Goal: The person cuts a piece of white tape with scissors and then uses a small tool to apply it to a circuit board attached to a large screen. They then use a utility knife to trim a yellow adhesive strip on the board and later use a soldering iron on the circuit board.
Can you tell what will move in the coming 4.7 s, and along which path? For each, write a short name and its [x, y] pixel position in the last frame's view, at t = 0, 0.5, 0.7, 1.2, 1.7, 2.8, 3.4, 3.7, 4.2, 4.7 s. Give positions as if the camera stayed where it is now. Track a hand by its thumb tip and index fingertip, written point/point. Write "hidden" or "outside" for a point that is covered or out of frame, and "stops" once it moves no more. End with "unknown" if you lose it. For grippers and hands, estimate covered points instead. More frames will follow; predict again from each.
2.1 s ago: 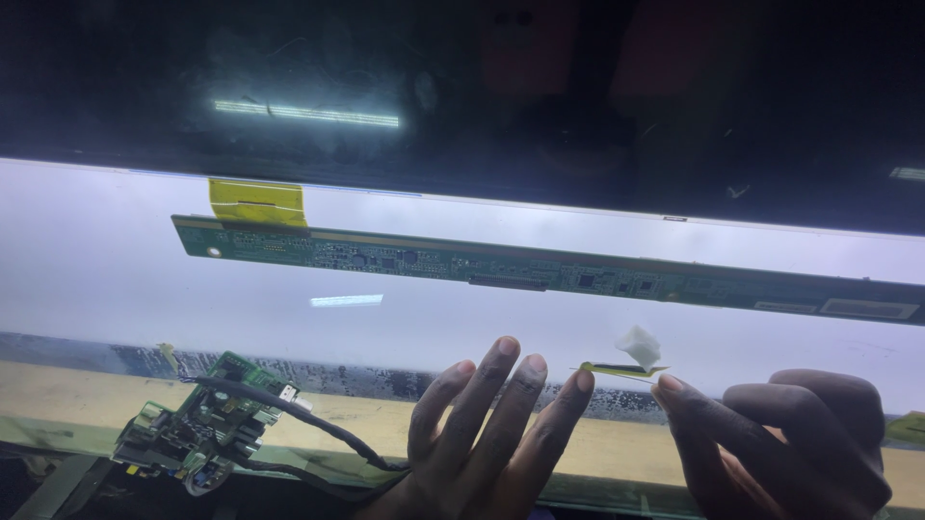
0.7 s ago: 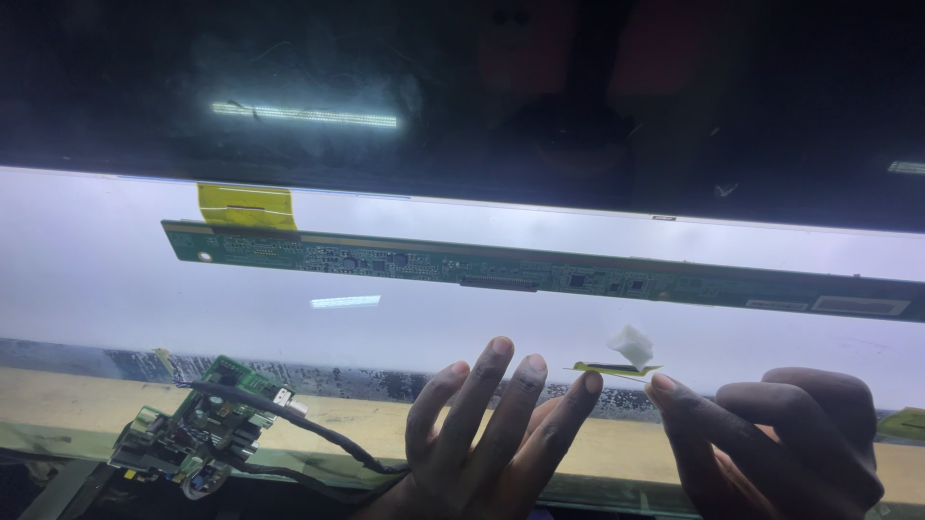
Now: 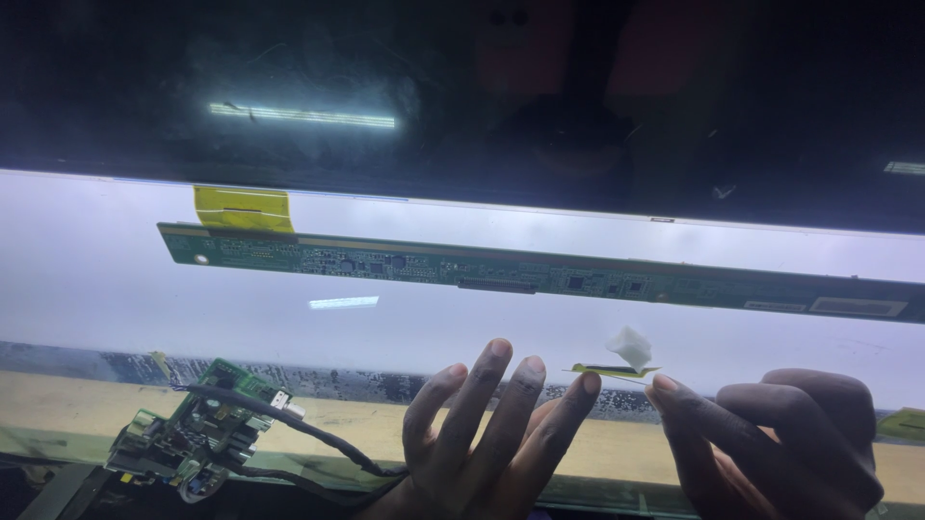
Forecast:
left hand: [586, 376]/[589, 379] [588, 375]/[588, 377] [584, 378]/[587, 375] [587, 376]/[589, 377] [590, 375]/[589, 375] [589, 376]/[590, 374] [583, 377]/[590, 374] [585, 377]/[588, 377] [583, 379]/[587, 381] [537, 411]/[567, 380]
right hand: [668, 378]/[663, 382] [671, 374]/[668, 383] [672, 377]/[666, 384] [668, 376]/[662, 385] [670, 376]/[664, 383] [650, 401]/[630, 385] [652, 399]/[637, 383] [655, 410]/[647, 383] [638, 411]/[628, 383] [636, 400]/[627, 380]

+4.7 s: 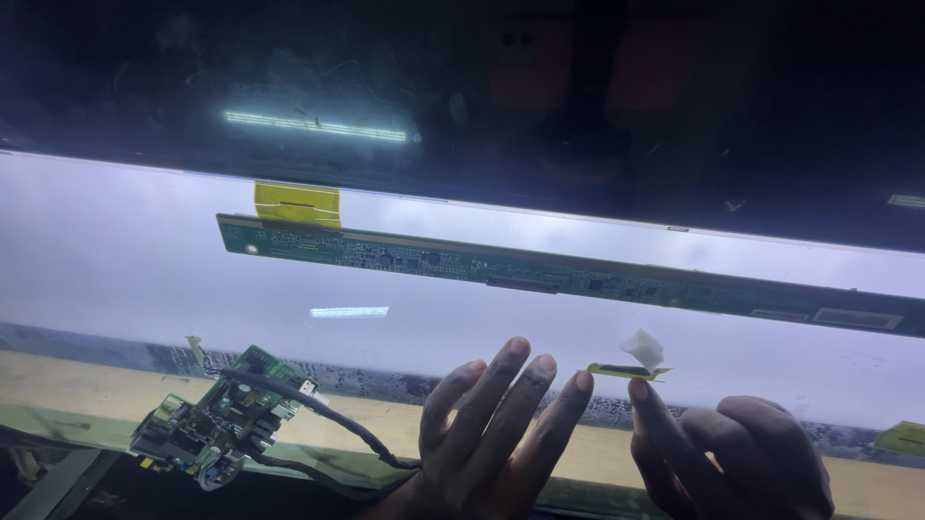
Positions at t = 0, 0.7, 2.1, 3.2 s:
yellow flex film with black patch: [624, 371] [627, 374] [633, 378] [671, 418]
left hand: [559, 406]/[587, 379] [513, 433]/[558, 398] [520, 417]/[561, 396] [523, 416]/[558, 402]
right hand: [648, 404]/[640, 384] [662, 387]/[680, 357] [660, 402]/[667, 389] [695, 443]/[692, 456]

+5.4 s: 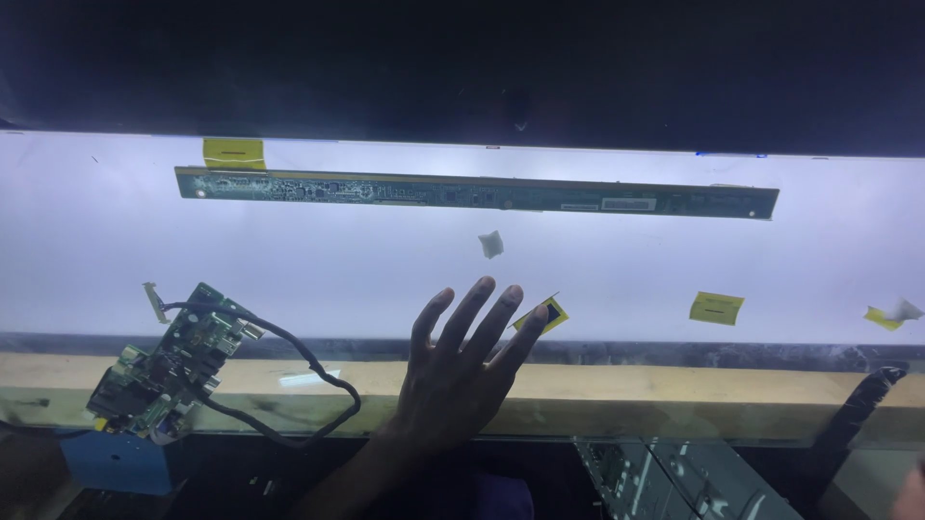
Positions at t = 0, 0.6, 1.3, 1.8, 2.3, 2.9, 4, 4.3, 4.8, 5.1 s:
yellow flex film with black patch: [542, 318] [520, 308] [521, 301] [521, 300] [521, 299] [521, 301] [511, 310] [515, 321] [519, 325] [538, 328]
short stepped green circuit board: hidden [713, 307] [684, 299] [679, 302] [682, 309] [685, 309] [701, 342] [656, 400] [695, 403] [711, 415]
left hand: [509, 334]/[542, 314] [502, 338]/[522, 307] [486, 343]/[516, 302] [490, 340]/[515, 299] [490, 339]/[514, 299] [490, 341]/[514, 299] [484, 345]/[508, 320] [466, 380]/[493, 360] [521, 354]/[534, 331] [534, 333]/[548, 322]

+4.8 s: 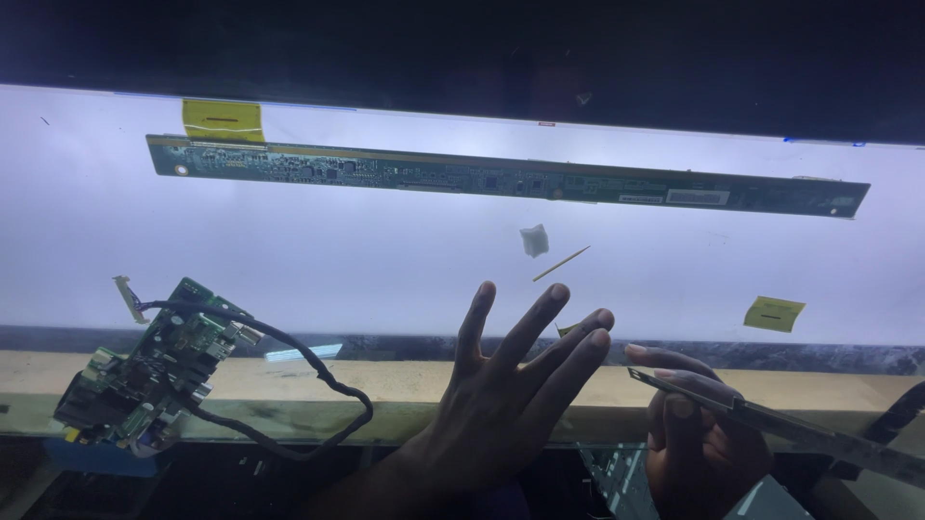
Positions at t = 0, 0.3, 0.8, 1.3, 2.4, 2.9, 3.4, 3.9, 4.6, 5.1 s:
yellow flex film with black patch: [574, 331] [595, 335] [585, 323] [581, 317] [581, 315] [582, 315] [583, 315] [584, 334] [599, 397] outside
short stepped green circuit board: [781, 425] [788, 436] [776, 393] [760, 393] [762, 397] [764, 397] [777, 385] [806, 325] [811, 362] [818, 364]
left hand: [573, 363]/[598, 342] [587, 339]/[610, 329] [573, 359]/[596, 340] [574, 349]/[592, 327] [574, 345]/[592, 325] [574, 345]/[591, 324] [575, 345]/[591, 326] [558, 366]/[593, 362] [561, 399]/[632, 388] outside
right hand: [679, 387]/[662, 378] [699, 399]/[680, 389] [646, 357]/[652, 356] [642, 349]/[638, 347] [644, 346]/[644, 343] [646, 345]/[649, 343] [659, 336]/[658, 336] [704, 369]/[685, 382] [787, 475]/[766, 487] [782, 480]/[763, 497]

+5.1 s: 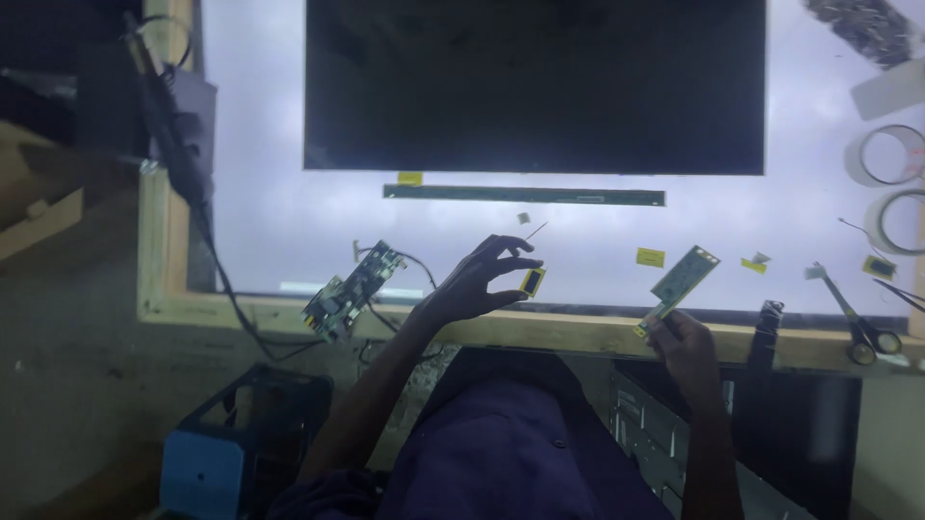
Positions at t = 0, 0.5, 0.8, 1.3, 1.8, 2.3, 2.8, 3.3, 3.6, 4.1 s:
yellow flex film with black patch: [532, 282] hidden hidden hidden hidden [359, 364] [461, 356] [611, 344] hidden hidden
short stepped green circuit board: [681, 283] [686, 262] stops
green main board with black cable: [353, 292] [353, 292] [355, 298] [255, 264] [203, 267] stops
small white cotton wad: [523, 218] [523, 218] [523, 218] [523, 218] [523, 218] [594, 244] [672, 273] hidden hidden hidden
left hand: [525, 295]/[538, 263] [398, 437]/[394, 406] [327, 504]/[327, 465] [223, 499]/[230, 463] [231, 459]/[241, 425] [357, 380]/[363, 342] [686, 285]/[678, 241] [604, 369]/[624, 313] outside outside
right hand: [649, 317]/[648, 335] [622, 297]/[634, 288] [363, 371]/[368, 307] [235, 301]/[233, 253] [198, 297]/[189, 251] [521, 238]/[524, 218] [697, 278]/[699, 261] [680, 341]/[666, 355] [458, 495]/[449, 485] outside

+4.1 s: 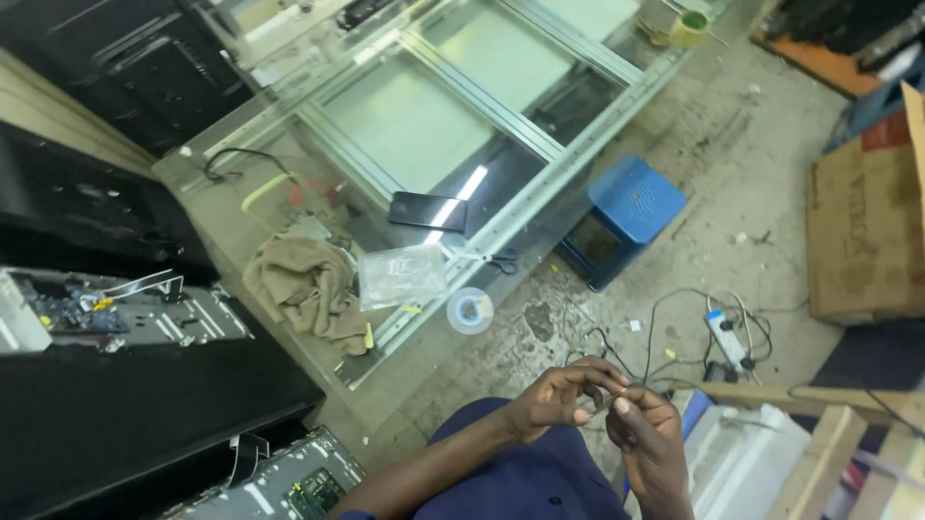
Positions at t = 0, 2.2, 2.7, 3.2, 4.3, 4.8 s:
left hand: [590, 411]/[618, 390] [407, 305]/[410, 302] unknown

